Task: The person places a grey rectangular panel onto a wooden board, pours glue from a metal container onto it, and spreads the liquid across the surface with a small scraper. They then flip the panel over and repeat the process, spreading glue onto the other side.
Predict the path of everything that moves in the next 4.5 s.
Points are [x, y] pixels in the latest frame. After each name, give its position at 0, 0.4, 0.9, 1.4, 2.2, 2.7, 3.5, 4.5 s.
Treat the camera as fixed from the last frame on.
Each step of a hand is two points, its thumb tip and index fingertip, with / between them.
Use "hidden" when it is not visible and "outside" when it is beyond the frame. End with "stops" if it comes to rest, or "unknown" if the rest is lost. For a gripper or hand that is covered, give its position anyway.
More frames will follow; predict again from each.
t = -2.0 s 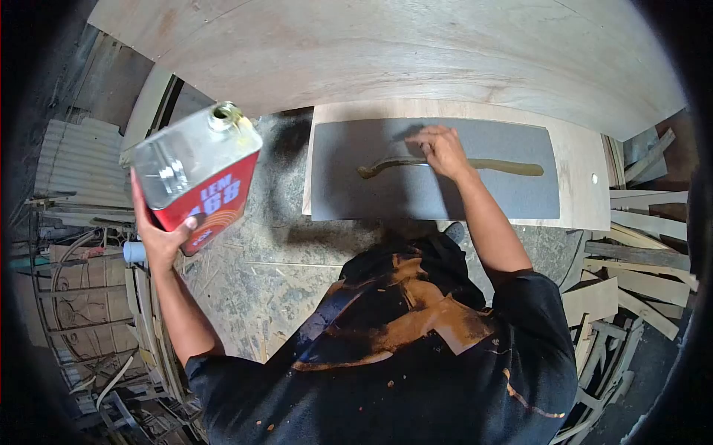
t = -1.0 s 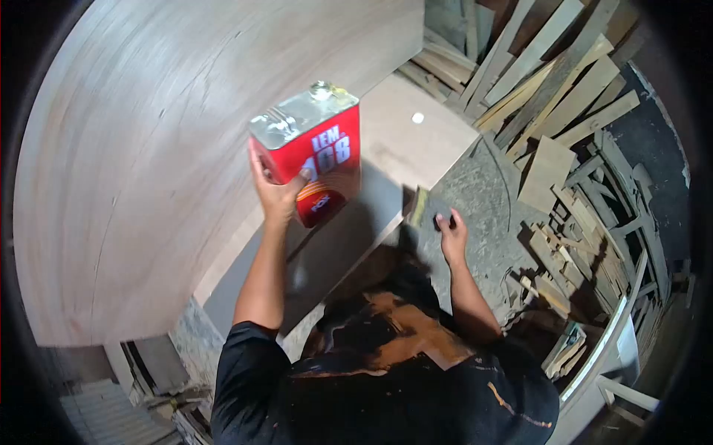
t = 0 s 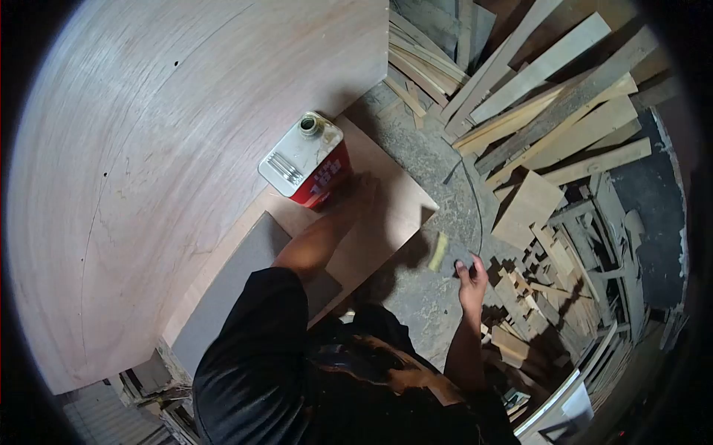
small grey scraper: [450, 256] [454, 251] [433, 242] [360, 271] [203, 379] [199, 392] [207, 397] [209, 386]
small white can cap: [349, 173] [334, 156] [304, 125] [243, 215] [181, 361] hidden hidden hidden
left hand: [368, 192]/[371, 176] [383, 157]/[383, 151] [316, 126]/[306, 121] [302, 140]/[304, 132] [269, 440]/[272, 439] [233, 420]/[238, 419] [221, 416]/[225, 417] [227, 414]/[232, 414]
right hand: [458, 264]/[464, 253] [463, 259]/[468, 249] [445, 248]/[449, 237] [372, 272]/[374, 256] [210, 382]/[201, 376] [205, 393]/[199, 393] [212, 399]/[206, 398] [215, 391]/[209, 383]

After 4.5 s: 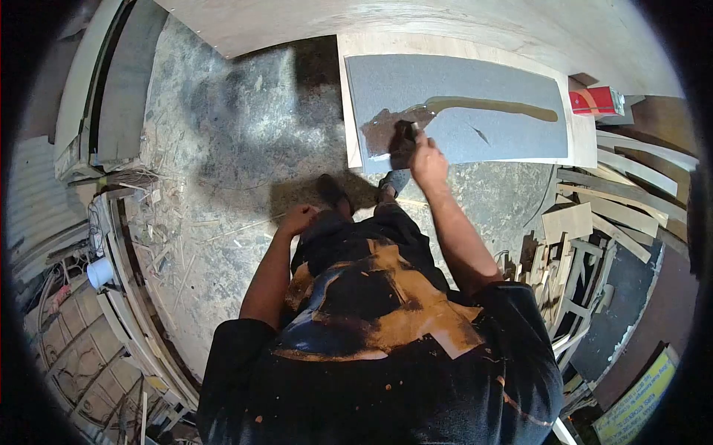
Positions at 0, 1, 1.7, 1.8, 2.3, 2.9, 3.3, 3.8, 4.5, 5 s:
small grey scraper: [412, 136] [378, 172] [391, 118] [374, 115] [385, 133] [371, 137] [372, 113] [422, 126] [414, 150] [442, 133]
left hand: [318, 207]/[316, 213] [303, 209]/[306, 215] [307, 209]/[309, 214] [307, 213]/[310, 219] [297, 215]/[301, 221] [284, 223]/[288, 225] [287, 216]/[292, 219] [353, 181]/[359, 183] [361, 178]/[364, 175] [361, 176]/[362, 172]
right hand: [421, 149]/[421, 132] [387, 180]/[369, 173] [405, 129]/[396, 111] [382, 127]/[381, 109] [390, 147]/[403, 128] [383, 144]/[364, 135] [383, 116]/[369, 112] [436, 141]/[423, 125] [423, 162]/[411, 156] [452, 144]/[438, 136]

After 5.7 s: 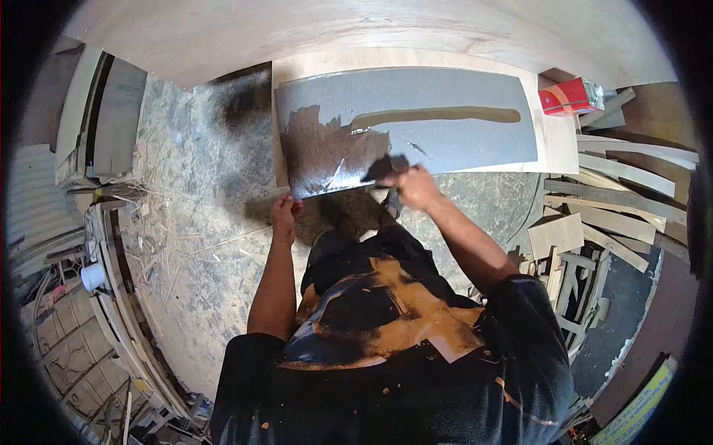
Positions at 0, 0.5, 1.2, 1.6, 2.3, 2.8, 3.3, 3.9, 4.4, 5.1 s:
small grey scraper: [384, 178] [394, 132] [414, 141] [418, 127] [454, 150] [464, 177] [481, 140] [491, 160] [502, 136] [515, 132]
grey rectangular panel: [407, 126] [409, 125] [410, 126] [413, 126] [423, 126] [430, 126] [427, 123] [433, 123] [447, 123] [461, 125]
left hand: [289, 196]/[292, 192] [289, 196]/[291, 193] [289, 197]/[290, 193] [289, 198]/[289, 194] [287, 200]/[286, 195] [288, 200]/[286, 194] [288, 200]/[284, 195] [288, 199]/[289, 194] [339, 216]/[335, 212] [428, 179]/[426, 176]
right hand: [397, 188]/[380, 182] [402, 140]/[384, 130] [425, 152]/[412, 139] [426, 135]/[413, 124] [462, 158]/[447, 152] [469, 186]/[455, 181] [486, 149]/[474, 142] [501, 171]/[487, 159] [506, 145]/[499, 133] [522, 141]/[514, 129]

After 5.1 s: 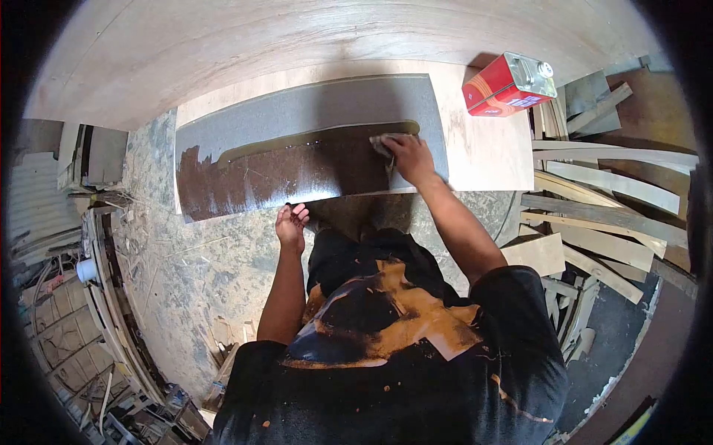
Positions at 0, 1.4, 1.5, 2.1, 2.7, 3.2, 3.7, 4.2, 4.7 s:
small grey scraper: [387, 145] [406, 192] [412, 201] [426, 218] [433, 146] [426, 153] [423, 184] [314, 198] [386, 170]
grey rectangular panel: [312, 148] [312, 156] [312, 155] [315, 151] [312, 152] [316, 148] [306, 153] [300, 159] [271, 163]
left hand: [285, 207]/[289, 204] [274, 215]/[274, 214] [274, 216]/[274, 214] [275, 214]/[276, 212] [275, 214]/[275, 212] [275, 213]/[275, 212] [273, 214]/[277, 214] [274, 213]/[277, 214] [270, 216]/[270, 215]
right hand: [399, 156]/[385, 141] [418, 201]/[407, 186] [421, 212]/[409, 202] [429, 228]/[419, 217] [438, 162]/[427, 164] [436, 162]/[426, 152] [427, 203]/[427, 189] [330, 213]/[323, 196] [385, 169]/[393, 169]

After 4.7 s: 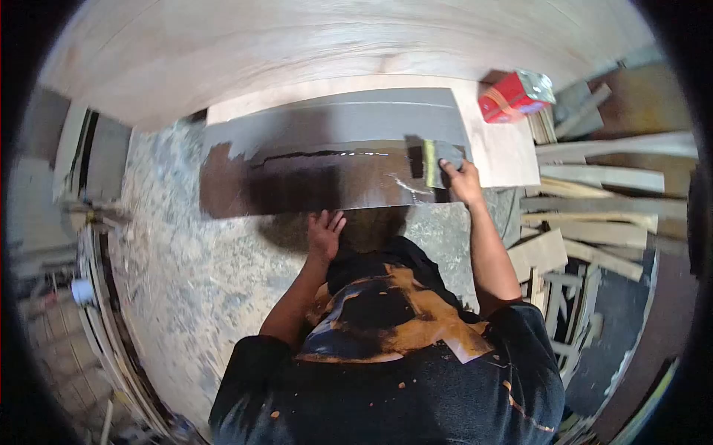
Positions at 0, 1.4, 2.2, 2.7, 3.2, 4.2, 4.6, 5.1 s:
small grey scraper: [442, 162] [494, 151] [486, 166] [446, 213] [478, 220] [308, 181] [265, 124] [215, 164]
grey rectangular panel: [332, 158] [338, 156] [327, 194] [255, 295] [302, 232] [333, 162] stops
left hand: [324, 213]/[322, 213] [372, 204]/[370, 200] [307, 240]/[307, 233] [221, 337]/[217, 323] [253, 297]/[259, 286] [216, 142]/[223, 131] [216, 242]/[215, 233] [215, 235]/[222, 228]
right hand: [444, 161]/[446, 163] [503, 149]/[496, 147] [498, 161]/[488, 159] [457, 210]/[446, 206] [491, 221]/[479, 213] [315, 187]/[313, 177] [269, 132]/[274, 120] [225, 160]/[222, 154]

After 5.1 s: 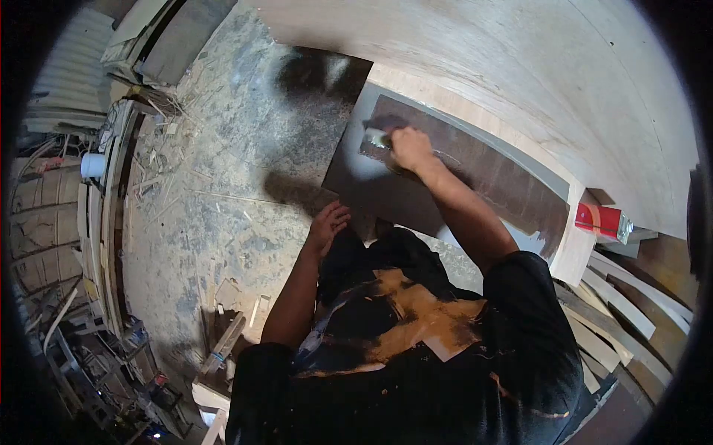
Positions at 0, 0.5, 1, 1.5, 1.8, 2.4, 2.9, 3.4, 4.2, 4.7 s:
small grey scraper: [379, 140] [385, 141] [361, 180] [354, 214] [369, 166] [358, 177] [343, 215] [365, 201] [377, 204] [418, 213]
left hand: [333, 211]/[337, 202] [329, 216]/[339, 205] [326, 216]/[340, 203] [321, 218]/[330, 204] [315, 220]/[322, 208] [327, 214]/[341, 204] [311, 205]/[325, 199] [332, 206]/[342, 203] [341, 211]/[347, 209] [341, 204]/[346, 203]
right hand: [396, 145]/[390, 134] [399, 145]/[394, 138] [363, 192]/[359, 181] [360, 230]/[352, 212] [371, 185]/[368, 164] [361, 192]/[360, 177] [341, 229]/[339, 215] [370, 213]/[364, 200] [381, 218]/[376, 204] [420, 236]/[415, 214]

